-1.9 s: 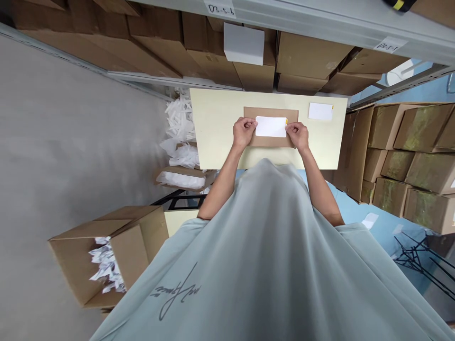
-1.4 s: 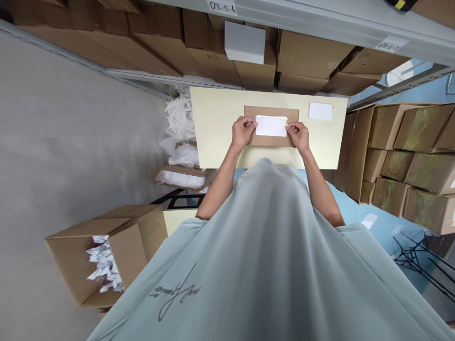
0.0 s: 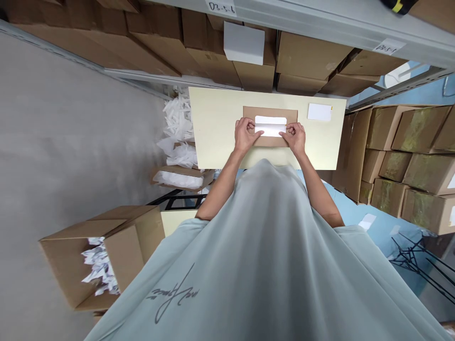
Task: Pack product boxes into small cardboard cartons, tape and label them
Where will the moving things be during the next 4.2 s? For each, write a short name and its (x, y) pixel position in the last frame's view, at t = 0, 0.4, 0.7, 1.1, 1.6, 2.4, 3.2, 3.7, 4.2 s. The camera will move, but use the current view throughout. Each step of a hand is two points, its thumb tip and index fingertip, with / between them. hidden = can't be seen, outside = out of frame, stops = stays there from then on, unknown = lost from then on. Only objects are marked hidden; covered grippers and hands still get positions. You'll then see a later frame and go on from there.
white shipping label: (271, 126) (271, 126) (271, 126) (271, 126) (270, 127) (270, 126) (270, 126) (270, 124) (277, 141)
small sealed cardboard carton: (270, 128) (270, 128) (270, 128) (270, 128) (270, 128) (270, 128) (270, 128) (270, 129) (274, 156)
left hand: (261, 133)/(255, 127) (269, 131)/(256, 126) (268, 123)/(255, 124) (272, 125)/(256, 124) (262, 112)/(254, 111) (267, 134)/(266, 119) (265, 146)/(266, 131) (254, 145)/(250, 137) (253, 153)/(255, 146)
right hand: (281, 132)/(285, 130) (276, 127)/(284, 130) (278, 122)/(285, 129) (275, 120)/(284, 128) (281, 115)/(284, 122) (271, 133)/(274, 119) (279, 141)/(282, 127) (282, 151)/(292, 140) (292, 164)/(297, 159)

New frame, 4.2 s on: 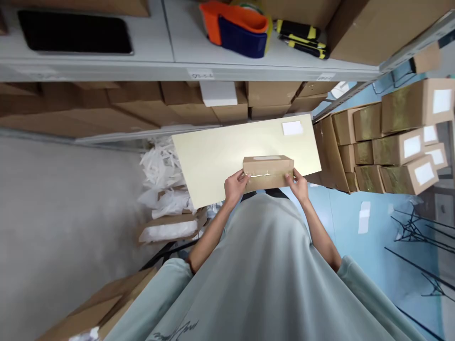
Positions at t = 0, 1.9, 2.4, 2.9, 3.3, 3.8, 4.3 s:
white shipping label: (267, 158) outside (454, 89) (433, 94) outside outside hidden
small sealed cardboard carton: (268, 171) outside (443, 98) (426, 101) outside outside hidden
left hand: (249, 174)/(248, 168) outside (447, 112)/(442, 108) unknown
right hand: (286, 174)/(288, 168) outside (453, 104)/outside (452, 108)/(450, 107) outside (424, 183)/(437, 158) outside/(172, 337)

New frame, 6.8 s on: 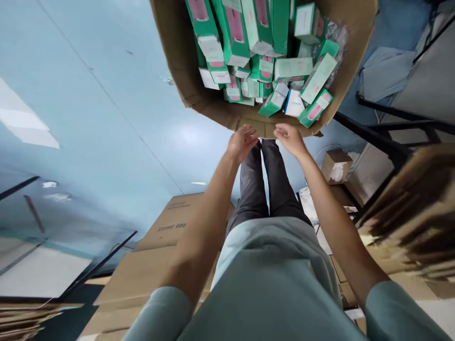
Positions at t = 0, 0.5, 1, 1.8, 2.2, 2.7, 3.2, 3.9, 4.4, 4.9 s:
green and pink product box: (274, 100) (269, 97) (268, 104) (342, 303) outside outside outside (304, 335) (306, 335) (308, 338)
right hand: (272, 131)/(272, 126) (267, 105)/(271, 92) (267, 112)/(274, 98) (309, 277)/(321, 246) outside/(305, 327) outside/(277, 337) (271, 338)/(269, 330) (300, 336)/(295, 320) (306, 328)/(294, 324) (304, 335)/(295, 320)

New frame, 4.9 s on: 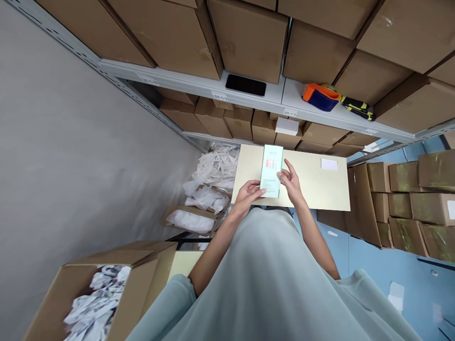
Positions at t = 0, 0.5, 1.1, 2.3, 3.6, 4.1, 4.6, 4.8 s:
green and pink product box: (271, 170) (270, 169) (265, 171) (261, 174) (274, 177) (278, 181) (257, 198) (262, 194)
left hand: (267, 190)/(259, 184) (269, 191)/(256, 181) (265, 191)/(256, 182) (263, 192)/(249, 187) (269, 197)/(261, 191) (266, 194)/(262, 195) (245, 178)/(252, 183) (240, 181)/(247, 183)
right hand: (277, 172)/(284, 158) (266, 174)/(290, 153) (270, 175)/(286, 154) (256, 179)/(279, 161) (267, 181)/(284, 167) (274, 182)/(299, 162) (256, 218)/(256, 212) (259, 211)/(262, 201)

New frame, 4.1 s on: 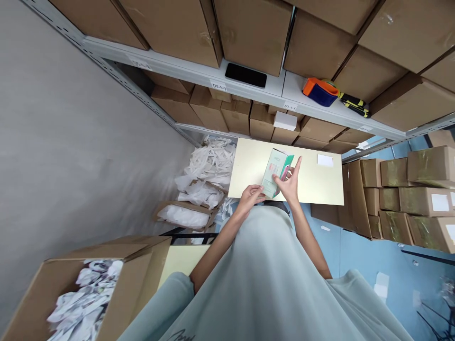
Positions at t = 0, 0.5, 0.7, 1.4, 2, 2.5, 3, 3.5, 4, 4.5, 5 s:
green and pink product box: (277, 173) (256, 190) (261, 186) (258, 174) (247, 154) stops
folding cardboard carton with old tape and label: hidden hidden hidden hidden outside outside outside outside outside outside (85, 276)
left hand: (265, 186)/(261, 188) (244, 170)/(251, 175) (239, 173)/(245, 175) (248, 167)/(248, 164) (240, 166)/(237, 166) (244, 166)/(242, 166) (194, 216)/(199, 216) outside outside outside outside
right hand: (274, 174)/(298, 155) (255, 209)/(256, 203) (259, 202)/(262, 193) (268, 168)/(267, 180) (248, 143)/(253, 143) (247, 142)/(251, 136) (192, 205)/(190, 197) outside outside outside outside/(157, 332)

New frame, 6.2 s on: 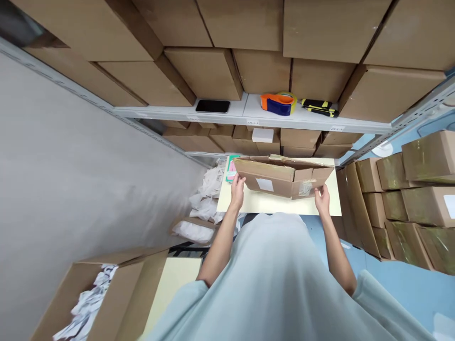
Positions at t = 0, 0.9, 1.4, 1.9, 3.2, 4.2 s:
folding cardboard carton with old tape and label: (282, 177) (284, 180) (279, 182) (281, 182) (269, 185) (283, 184)
right hand: (315, 189)/(316, 186) (312, 180)/(315, 168) (295, 166)/(303, 160) (300, 168)/(303, 164) (288, 180)/(288, 177) (298, 164)/(300, 161)

